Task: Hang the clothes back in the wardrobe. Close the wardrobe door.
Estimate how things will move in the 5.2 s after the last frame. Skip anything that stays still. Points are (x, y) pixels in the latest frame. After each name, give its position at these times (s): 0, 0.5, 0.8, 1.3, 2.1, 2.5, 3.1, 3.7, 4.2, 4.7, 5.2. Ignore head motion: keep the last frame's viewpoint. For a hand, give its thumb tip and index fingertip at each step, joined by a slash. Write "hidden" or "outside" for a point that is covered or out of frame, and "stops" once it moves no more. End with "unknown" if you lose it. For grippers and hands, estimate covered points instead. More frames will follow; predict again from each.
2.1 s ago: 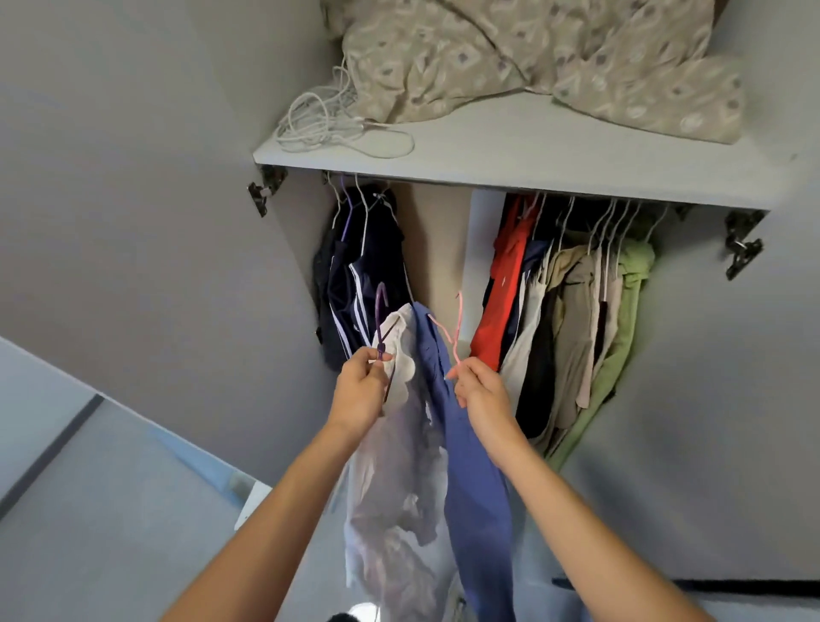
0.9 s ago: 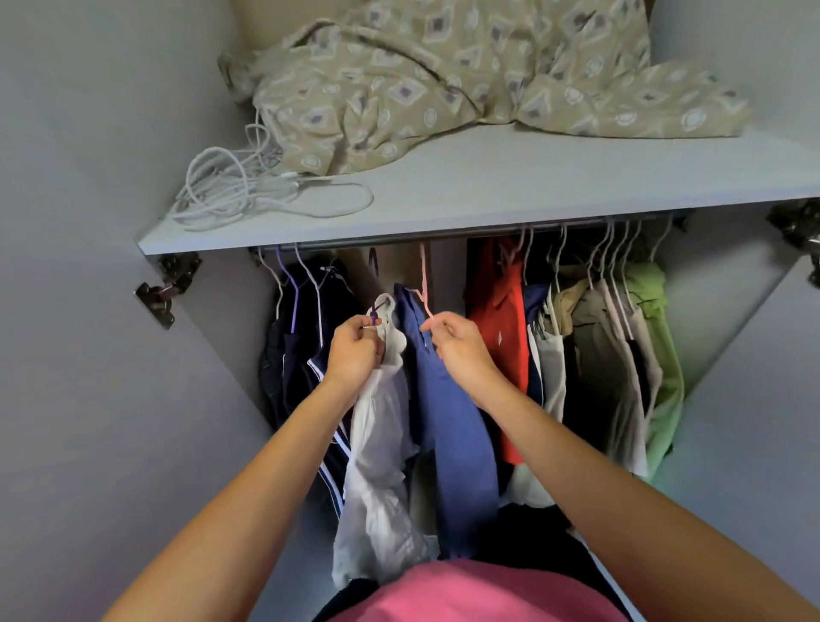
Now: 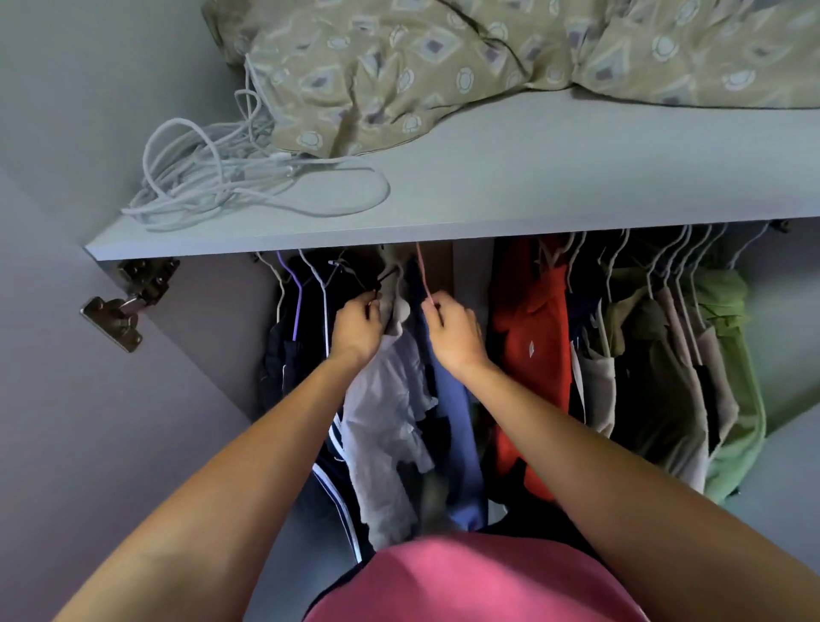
white blouse on dark hanger: (384, 410) (385, 393) (382, 401) (382, 471) stops
blue top on pink hanger: (455, 417) (449, 408) (436, 418) (420, 432) stops
white wardrobe door with black handle: (788, 481) (788, 481) (788, 481) (788, 481) (788, 481) outside outside (798, 196) (770, 172) (758, 189) (702, 268)
left hand: (372, 305)/(379, 301) (373, 369)/(351, 360) (362, 372)/(354, 378) (358, 413)/(348, 397) outside unknown
right hand: (429, 304)/(427, 312) (450, 372)/(456, 342) (427, 378)/(432, 352) (431, 421)/(451, 383) outside unknown

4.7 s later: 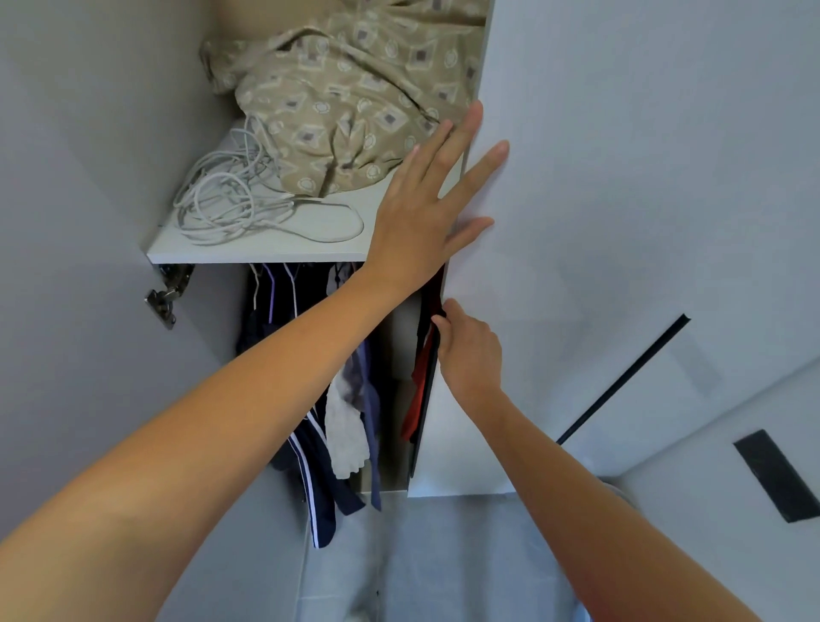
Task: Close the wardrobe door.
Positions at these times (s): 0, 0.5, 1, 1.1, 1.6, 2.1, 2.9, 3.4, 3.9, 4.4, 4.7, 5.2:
white wardrobe door with black handle: (583, 231) (557, 278) stops
plain white wardrobe door: (70, 321) (70, 321) (70, 321) (70, 321) outside (111, 371) (287, 343) (286, 270) (289, 264) (278, 277) (259, 281) (186, 349)
left hand: (483, 209)/(485, 144) (388, 329)/(373, 272) (126, 559)/(93, 494) outside unknown
right hand: (443, 314)/(446, 324) (427, 398)/(426, 378) (249, 547)/(246, 485) outside/(159, 522) outside/(47, 553) outside/(240, 535) (430, 378)/(441, 383) (430, 364)/(440, 356) (441, 387)/(439, 349) (420, 399)/(429, 381) (409, 436)/(426, 435) (304, 582)/(330, 566)

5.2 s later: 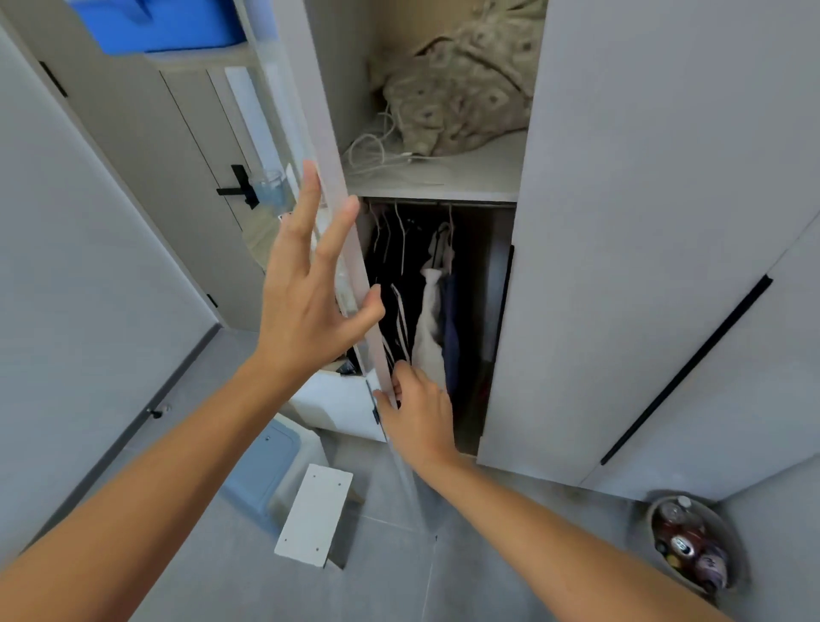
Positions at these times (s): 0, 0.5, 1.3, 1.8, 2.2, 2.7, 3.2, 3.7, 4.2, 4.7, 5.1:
plain white wardrobe door: (336, 218) (181, 273) (322, 423) stops
navy jacket with white stripes: (395, 308) (395, 308) (395, 308) (395, 308) (407, 404) (407, 401) (413, 381) (401, 327) stops
left hand: (375, 278)/(352, 201) (151, 310)/(101, 245) (390, 438)/(373, 400) (411, 462)/(396, 447) (421, 455)/(406, 442) (417, 444)/(409, 433) (423, 432)/(418, 415) (424, 439)/(418, 425) (416, 455)/(411, 443) (362, 429)/(352, 404) (233, 412)/(232, 367)
right hand: (378, 391)/(396, 387) (279, 430)/(288, 422) (443, 453)/(444, 424) (432, 472)/(436, 448) (422, 464)/(429, 444) (421, 446)/(425, 450) (430, 429)/(434, 413) (436, 444)/(441, 425) (429, 464)/(432, 446) (405, 435)/(407, 407) (277, 415)/(283, 367)

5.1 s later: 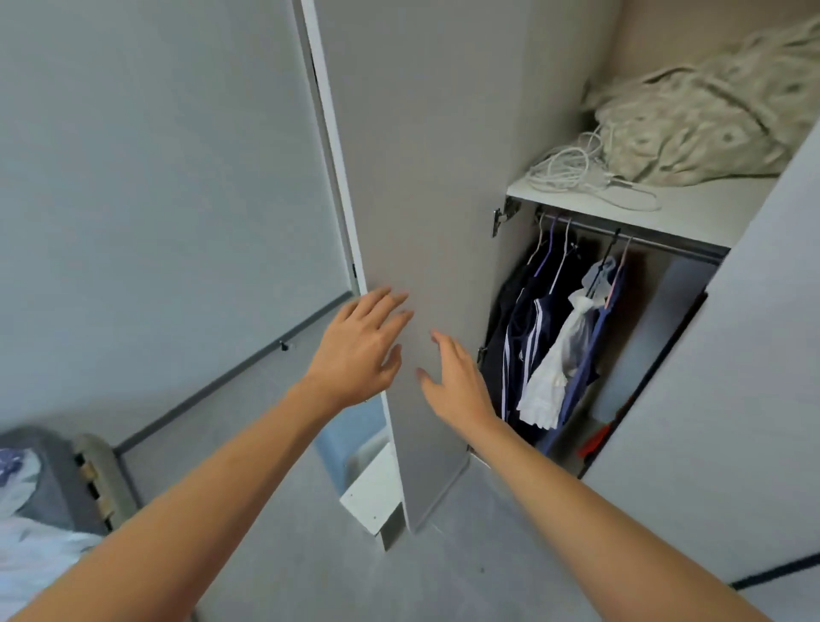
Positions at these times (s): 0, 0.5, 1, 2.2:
plain white wardrobe door: (423, 218) (412, 187) (485, 206) (612, 179)
left hand: (396, 349)/(406, 313) (322, 263)/(358, 220) (455, 287)/(480, 228) (737, 249)/(793, 142)
right hand: (419, 369)/(435, 331) (354, 309)/(414, 265) (448, 348)/(463, 326) (681, 305)/(704, 312)

